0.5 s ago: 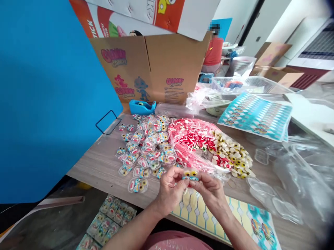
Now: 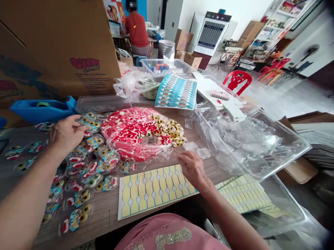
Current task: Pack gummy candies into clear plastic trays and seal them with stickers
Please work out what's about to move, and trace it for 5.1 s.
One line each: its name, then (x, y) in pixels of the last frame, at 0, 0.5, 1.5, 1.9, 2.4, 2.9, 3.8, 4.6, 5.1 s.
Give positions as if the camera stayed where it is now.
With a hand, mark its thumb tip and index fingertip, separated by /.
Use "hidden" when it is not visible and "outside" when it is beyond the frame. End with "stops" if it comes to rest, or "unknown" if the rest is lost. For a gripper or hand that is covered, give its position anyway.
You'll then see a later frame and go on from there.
clear plastic candy tray: hidden hidden (186, 135) (170, 146) (153, 173) (152, 181) (161, 173) (155, 178) (148, 178)
clear plastic tray lid: hidden hidden hidden hidden hidden hidden (189, 135) (157, 173) hidden
left hand: (86, 125)/(78, 117) (90, 139)/(87, 131) (126, 195)/(131, 193) (147, 177)/(146, 163) (156, 184)/(151, 157) (152, 191)/(150, 163) (165, 183)/(160, 159) (156, 186)/(156, 165) (147, 186)/(147, 163)
right hand: (180, 159)/(176, 158) (191, 143)/(184, 138) (188, 134)/(187, 134) (174, 157)/(170, 159) (161, 188)/(156, 192) (163, 190)/(165, 197) (191, 133)/(188, 136) (160, 180)/(159, 184) (176, 161)/(175, 165)

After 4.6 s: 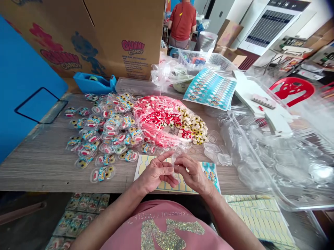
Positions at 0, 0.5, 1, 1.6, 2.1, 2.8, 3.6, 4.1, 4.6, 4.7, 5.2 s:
clear plastic candy tray: (173, 162) (167, 161) (168, 153) (158, 157) (158, 157) (155, 159) (157, 163) (155, 162) (156, 161) (157, 162) (155, 158)
left hand: (174, 170)/(175, 153) (165, 166)/(167, 148) (165, 157)/(171, 149) (159, 152)/(161, 151) (158, 152)/(161, 152) (155, 157)/(157, 150) (155, 155)/(159, 150) (152, 157)/(157, 152) (154, 159)/(157, 154) (155, 158)/(157, 154) (151, 154)/(155, 151)
right hand: (178, 166)/(175, 169) (194, 156)/(192, 159) (174, 153)/(175, 148) (182, 133)/(182, 137) (179, 134)/(178, 137) (177, 130)/(174, 133) (159, 155)/(155, 155) (162, 151)/(158, 148) (161, 158)/(158, 162) (160, 161)/(157, 165) (177, 131)/(177, 134)

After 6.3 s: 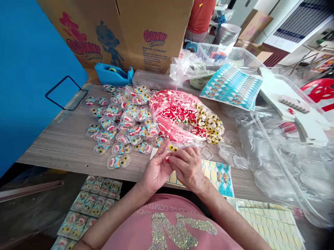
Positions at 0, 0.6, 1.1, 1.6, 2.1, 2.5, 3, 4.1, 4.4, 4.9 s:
clear plastic candy tray: (171, 152) (153, 147) (156, 153) (156, 154) (159, 156) (160, 156) (172, 170) (177, 166) (181, 158) (188, 159)
clear plastic tray lid: hidden hidden hidden (165, 178) (173, 180) (179, 183) (172, 166) (177, 165) (181, 158) (188, 158)
yellow eyeball gummies: (173, 148) (154, 143) (158, 149) (157, 150) (161, 151) (162, 151) hidden (181, 168) (185, 159) (192, 161)
red and white teeth gummy: (168, 158) (151, 154) (153, 159) (153, 159) (156, 159) (157, 160) (170, 173) (171, 163) (175, 161) (180, 156)
left hand: (166, 152)/(168, 140) (148, 147)/(150, 134) (152, 151)/(155, 141) (152, 152)/(156, 142) (155, 153)/(158, 143) (157, 153)/(160, 144) (169, 154)/(181, 161) (182, 168)/(181, 166) (183, 157)/(183, 157) (190, 156)/(191, 155)
right hand: (171, 161)/(167, 161) (179, 167)/(165, 164) (182, 165)/(173, 163) (171, 186)/(160, 184) (179, 181)/(169, 181) (181, 187)/(170, 186) (171, 175)/(165, 174) (184, 160)/(185, 158) (189, 155)/(190, 153) (193, 157)/(191, 156)

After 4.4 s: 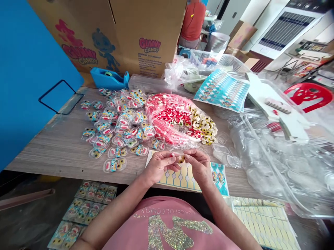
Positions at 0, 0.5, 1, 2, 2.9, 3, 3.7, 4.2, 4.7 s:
clear plastic candy tray: (177, 159) (185, 159) (187, 155) (185, 155) (181, 162) (181, 163) (209, 173) (207, 171) (205, 166)
clear plastic tray lid: (177, 158) (185, 159) (187, 154) (185, 155) (181, 162) (181, 163) (209, 173) (207, 171) (205, 166)
yellow eyeball gummies: (181, 160) (188, 162) (192, 156) (190, 157) (187, 163) (186, 164) (213, 175) (212, 174) (210, 168)
red and white teeth gummy: (171, 162) (177, 157) (182, 153) (179, 153) (176, 161) (176, 161) (203, 169) (202, 169) (200, 163)
blue cartoon sticker strip: (214, 176) (214, 176) (214, 176) (214, 176) (214, 176) (214, 176) (214, 176) (214, 176) (230, 187)
left hand: (179, 158)/(180, 157) (186, 156)/(187, 155) (186, 155)/(186, 148) (182, 155)/(181, 148) (184, 165)/(179, 157) (183, 166)/(179, 158) (211, 176)/(207, 167) (211, 174)/(208, 167) (211, 171)/(206, 162)
right hand: (185, 156)/(186, 154) (189, 157)/(187, 156) (193, 155)/(190, 149) (196, 153)/(190, 149) (202, 162)/(198, 157) (212, 163)/(208, 158) (220, 169)/(212, 166) (219, 165)/(213, 166) (244, 200)/(240, 200)

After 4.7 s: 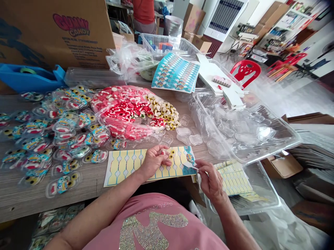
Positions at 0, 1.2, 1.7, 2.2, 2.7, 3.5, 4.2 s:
clear plastic candy tray: (168, 153) (156, 160) (156, 161) (154, 161) (152, 162) (141, 162) (136, 164)
clear plastic tray lid: (168, 153) (156, 160) (156, 161) (154, 161) (152, 162) (141, 162) (136, 164)
yellow eyeball gummies: (172, 153) (163, 159) (161, 161) (159, 161) hidden hidden hidden
blue cartoon sticker strip: (190, 165) (148, 168) (150, 168) (146, 168) (145, 166) (130, 169) (124, 175)
left hand: (171, 156)/(169, 149) (151, 168)/(159, 153) (158, 166)/(159, 154) (158, 163)/(157, 153) (153, 169)/(156, 149) (144, 163)/(139, 142) (138, 167)/(122, 144)
right hand: (202, 172)/(199, 173) (162, 153)/(162, 153) (163, 152)/(162, 154) (161, 152)/(158, 155) (154, 157)/(159, 150) (150, 157)/(142, 157) (142, 166)/(139, 166)

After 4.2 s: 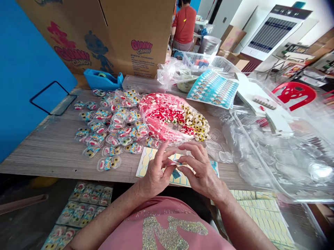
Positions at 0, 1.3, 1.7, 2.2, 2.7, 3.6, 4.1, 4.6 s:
clear plastic candy tray: (175, 162) (164, 149) (167, 154) (158, 148) (156, 151) (163, 169) (162, 166) (128, 121)
clear plastic tray lid: (175, 162) (164, 149) (167, 154) (158, 148) (156, 151) (163, 169) (162, 166) (128, 121)
yellow eyeball gummies: hidden (162, 144) (164, 150) (153, 144) (153, 150) hidden hidden (126, 116)
red and white teeth gummy: hidden hidden (168, 160) (163, 152) (162, 155) hidden hidden (131, 129)
blue cartoon sticker strip: (176, 167) (166, 150) (172, 154) (159, 148) (160, 148) (167, 165) (168, 165) (129, 122)
left hand: (174, 165)/(167, 141) (162, 148)/(159, 145) (168, 157)/(165, 151) (159, 150)/(157, 148) (159, 154)/(158, 150) (158, 171)/(167, 166) (160, 169)/(163, 164) (134, 123)/(127, 115)
right hand: (181, 165)/(177, 164) (165, 156)/(166, 140) (169, 154)/(169, 155) (171, 163)/(174, 161) (168, 151)/(165, 149) (174, 173)/(165, 166) (167, 170)/(160, 163) (169, 160)/(167, 153)

